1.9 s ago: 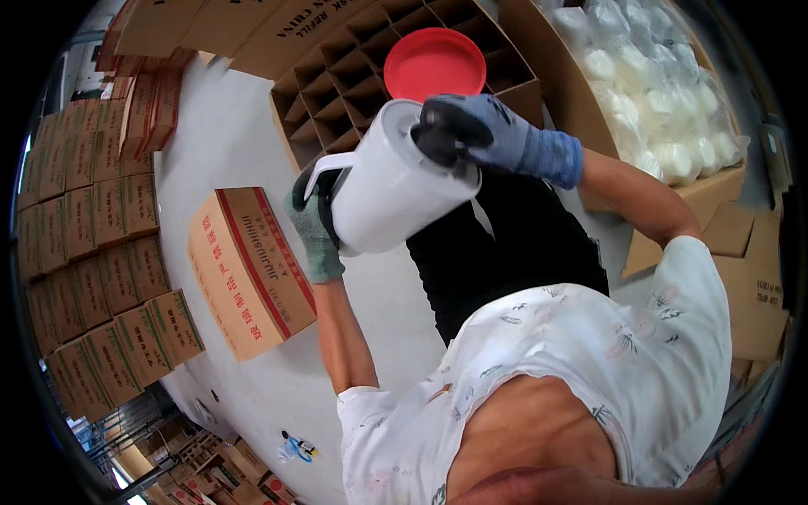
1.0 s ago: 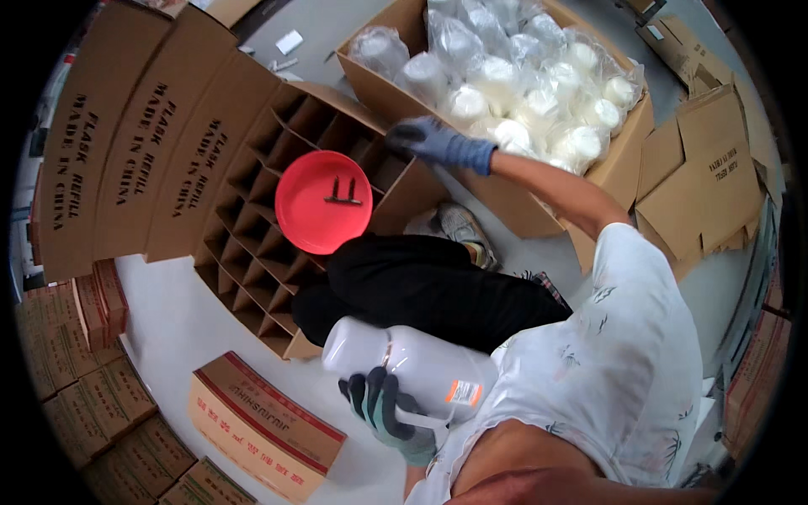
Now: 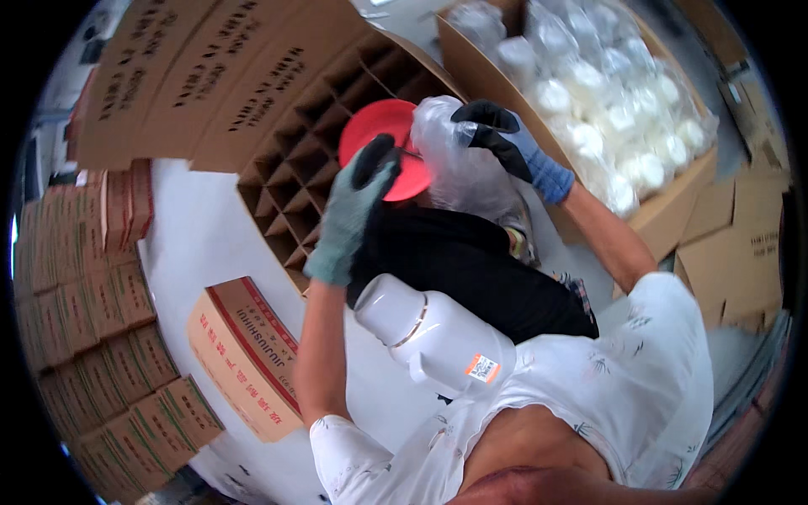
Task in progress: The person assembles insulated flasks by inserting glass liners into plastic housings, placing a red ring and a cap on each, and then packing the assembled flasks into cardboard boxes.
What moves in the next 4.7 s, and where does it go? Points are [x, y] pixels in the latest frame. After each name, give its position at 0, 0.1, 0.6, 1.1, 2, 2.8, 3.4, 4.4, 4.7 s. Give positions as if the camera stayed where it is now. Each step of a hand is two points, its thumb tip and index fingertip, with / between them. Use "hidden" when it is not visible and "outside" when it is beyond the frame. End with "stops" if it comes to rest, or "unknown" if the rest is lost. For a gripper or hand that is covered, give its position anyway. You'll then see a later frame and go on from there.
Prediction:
white flask with handle: [438, 336] [438, 336] [438, 336] [438, 336] [438, 336] [438, 336] [452, 352] [481, 327] [548, 226]
clear plastic bag: [439, 136] [403, 128] [313, 143] [338, 86] [447, 307] [481, 278] [409, 324] [473, 323] [560, 219]
clear plastic bag: [480, 187] [471, 164] [492, 130] stops
left hand: [384, 163]/[380, 141] [385, 148]/[374, 121] [248, 164]/[258, 144] [353, 138]/[335, 107] [448, 395]/[460, 370] [472, 408]/[479, 397] [434, 374]/[386, 321] [523, 391]/[543, 373] [523, 355]/[536, 342]
right hand: [467, 133]/[458, 122] [443, 126]/[431, 113] [446, 134]/[450, 88] [369, 130]/[366, 79] [512, 276]/[502, 261] [558, 346]/[548, 335] [483, 360]/[474, 345] [508, 319]/[510, 280] [593, 149]/[580, 127]

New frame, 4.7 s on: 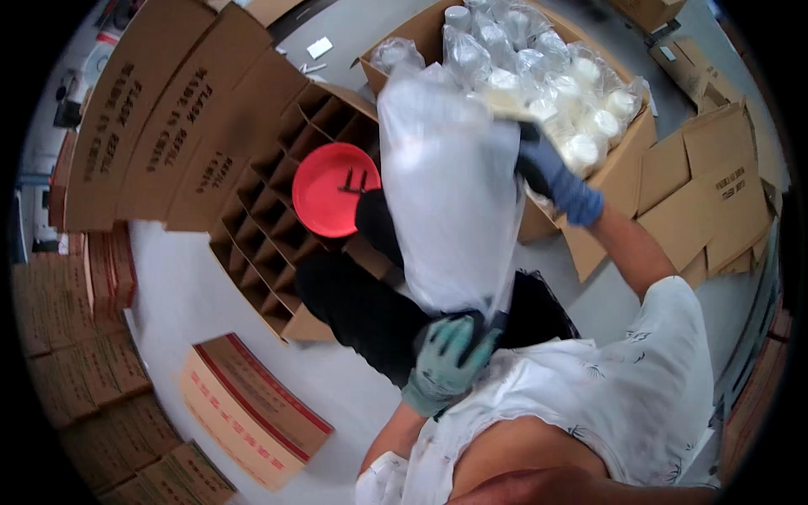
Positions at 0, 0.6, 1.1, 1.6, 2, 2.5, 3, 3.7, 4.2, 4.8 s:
white flask with handle: [448, 208] [433, 18] [421, 37] stops
white flask with handle: hidden hidden hidden outside [381, 190] [348, 310] [394, 296] [408, 300] [411, 303] [385, 315]
clear plastic bag: [448, 196] [432, 16] [421, 37] stops
white cup-shaped flask cap: hidden hidden hidden hidden [397, 102] [517, 121] [548, 146] stops
round white flask base with black plug: hidden hidden hidden hidden hidden hidden [333, 259] [375, 278] [374, 280] [306, 281]
left hand: [480, 343]/[486, 325] [426, 201]/[415, 175] [422, 207]/[414, 183] [401, 155]/[373, 121] [331, 229]/[315, 201] [339, 349]/[323, 334] [325, 322]/[317, 299] [338, 309]/[333, 287] [358, 307]/[336, 282] [308, 296]/[289, 258]
right hand: [493, 138]/[481, 125] [428, 41]/[440, 36] [450, 34]/[450, 41] outside [401, 132]/[384, 67] [486, 130]/[488, 104] [375, 303]/[330, 290] [408, 272]/[392, 266] [403, 259]/[377, 232] [329, 302]/[283, 260]

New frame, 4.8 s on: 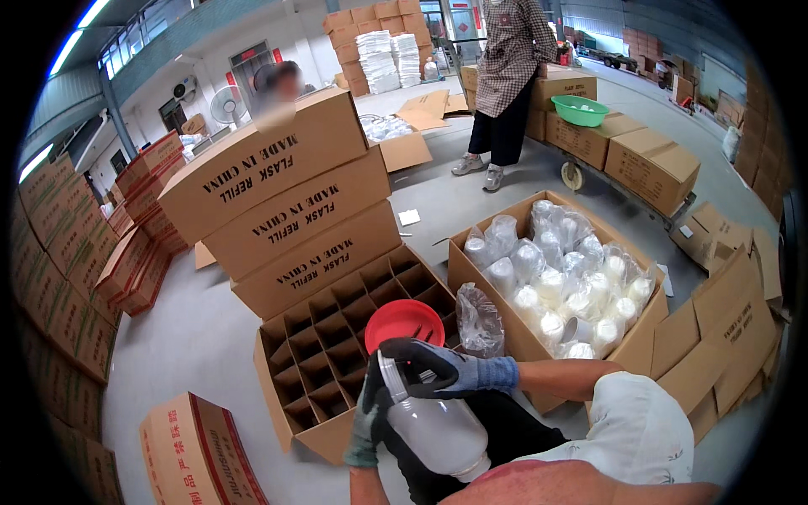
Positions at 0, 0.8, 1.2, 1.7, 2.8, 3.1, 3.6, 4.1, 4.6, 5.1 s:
white flask with handle: [438, 427] [438, 435] [438, 435] [438, 435] [438, 435] [438, 435] [438, 435] [438, 435] [438, 435] [429, 468]
red plastic dish: [404, 328] [404, 328] [404, 328] [404, 328] [411, 323] [413, 294] [409, 288] [405, 281] stops
round white flask base with black plug: [393, 376] [389, 330] [379, 341] [376, 344] [341, 361] [335, 372] [321, 363] [377, 355] stops
silver glass liner: hidden hidden hidden hidden hidden [424, 358] [417, 360] [423, 297] [390, 355] hidden
left hand: [386, 390]/[376, 360] [408, 363]/[395, 332] [351, 347]/[374, 320] [356, 349]/[377, 321] [339, 378]/[319, 372] [337, 387]/[315, 386] [339, 378]/[306, 372] [361, 356]/[349, 353] [335, 354]/[333, 336] [403, 493]/[379, 470]
right hand: [413, 393]/[391, 350] [392, 325]/[372, 316] [396, 355]/[373, 323] [394, 353]/[372, 324] [435, 324]/[443, 322] [417, 305]/[414, 312] [420, 367]/[401, 352] [431, 284]/[430, 260] [464, 377]/[451, 341] [485, 476]/[470, 426]

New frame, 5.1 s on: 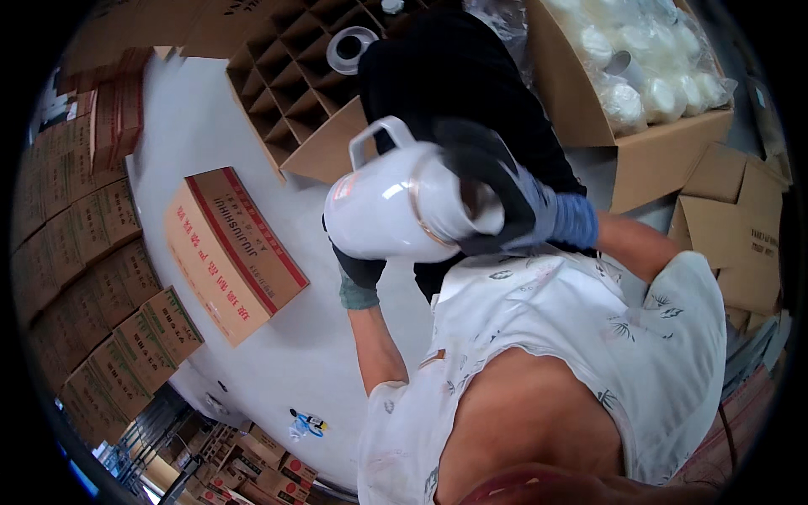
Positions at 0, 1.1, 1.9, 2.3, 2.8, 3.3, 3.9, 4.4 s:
white flask with handle: [404, 205] [398, 148] [452, 150] [452, 150] [452, 150] [452, 150] [488, 162] [506, 202]
round white flask base with black plug: [352, 50] [352, 50] [352, 50] [358, 54] outside [430, 95] [494, 122] [575, 160]
left hand: [383, 231]/[354, 202] [382, 177]/[366, 160] [403, 52]/[388, 47] [353, 40]/[335, 41] [286, 7]/outside [417, 111]/[422, 73] [401, 121]/[392, 89] [444, 168]/[455, 162]
right hand: [468, 240]/[447, 156] [439, 148]/[413, 36] [524, 154]/[530, 131] [444, 13]/outside [354, 9]/outside [457, 26]/[436, 15] [485, 114]/[450, 87] [566, 139]/[541, 97]

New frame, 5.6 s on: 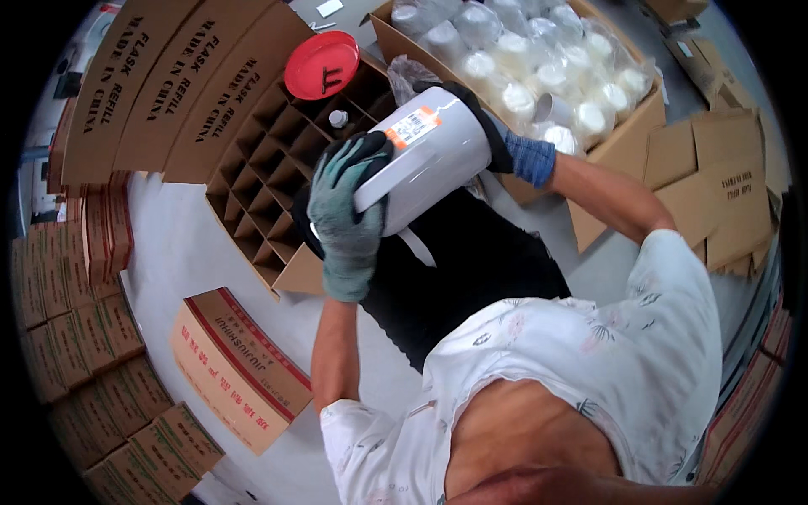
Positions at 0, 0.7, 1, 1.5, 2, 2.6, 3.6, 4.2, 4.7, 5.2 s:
white flask with handle: [414, 162] [337, 287] [345, 279] [339, 254] [335, 243] [344, 258] [344, 257] [350, 259] [329, 248] [316, 273]
two-pronged metal key: [330, 80] [332, 78] [346, 76] [372, 83] [340, 86] [387, 240] [375, 225] [375, 241] [321, 149] [355, 82]
red plastic dish: [322, 66] [322, 66] [322, 66] [322, 66] [322, 66] [322, 66] [322, 66] [322, 66] [322, 66] [358, 75]
round white flask base with black plug: [470, 122] [320, 247] [330, 245] [323, 212] [323, 202] [364, 237] [350, 236] [368, 229] [333, 209] [267, 226]
left hand: [364, 184]/[368, 156] [286, 298]/[295, 285] [283, 290]/[292, 277] [295, 276]/[293, 259] [283, 260]/[288, 243] [298, 232]/[310, 223] [289, 240]/[302, 227] [305, 249]/[315, 240] [273, 277]/[268, 263] [332, 323]/[318, 305]
right hand: [438, 146]/[425, 99] [336, 83]/[320, 81] [346, 80]/[338, 74] [356, 85]/[366, 69] [344, 88]/[336, 87] [387, 221]/[359, 242] [385, 206]/[352, 230] [390, 238]/[352, 247] [342, 156]/[326, 148] [394, 75]/[392, 63]

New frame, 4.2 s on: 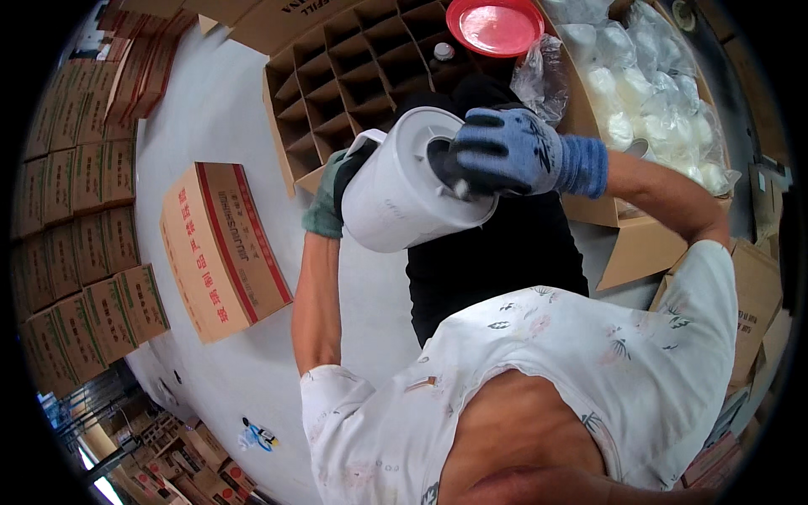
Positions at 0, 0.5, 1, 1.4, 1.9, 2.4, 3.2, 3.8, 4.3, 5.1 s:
white flask with handle: [407, 186] [394, 164] [360, 183] [435, 98] [508, 89] [476, 221] [485, 202] [485, 171] [482, 181] [489, 220]
two-pronged metal key: [461, 179] [436, 64] [478, 25] stops
clear plastic bag: [540, 80] [540, 80] [540, 80] [540, 80] [540, 80] [540, 80] [512, 64] [554, 102] stops
clear plastic bag: hidden hidden hidden hidden hidden hidden hidden [632, 9] outside outside
white cup-shaped flask cap: [635, 149] [635, 149] [635, 149] [648, 158] [622, 146] [508, 131] [464, 148] [482, 140] [476, 144] [481, 157]
round white flask base with black plug: [444, 164] [417, 127] [332, 114] hidden hidden hidden hidden hidden hidden hidden
left hand: [367, 154]/[379, 150] [319, 168]/[319, 151] [356, 242]/[350, 217] [453, 182]/[443, 153] [506, 174]/[515, 157] [438, 166]/[445, 132] [454, 46]/[464, 18] [489, 87]/[506, 73] [491, 88]/[507, 72] outside/[426, 1]
right hand: [478, 185]/[446, 174] [460, 82]/[444, 65] [524, 39]/[526, 28] [627, 154]/[650, 145] [577, 170]/[608, 118] [501, 102]/[475, 78] [532, 86]/[531, 75] [618, 8]/[630, 5] outside outside

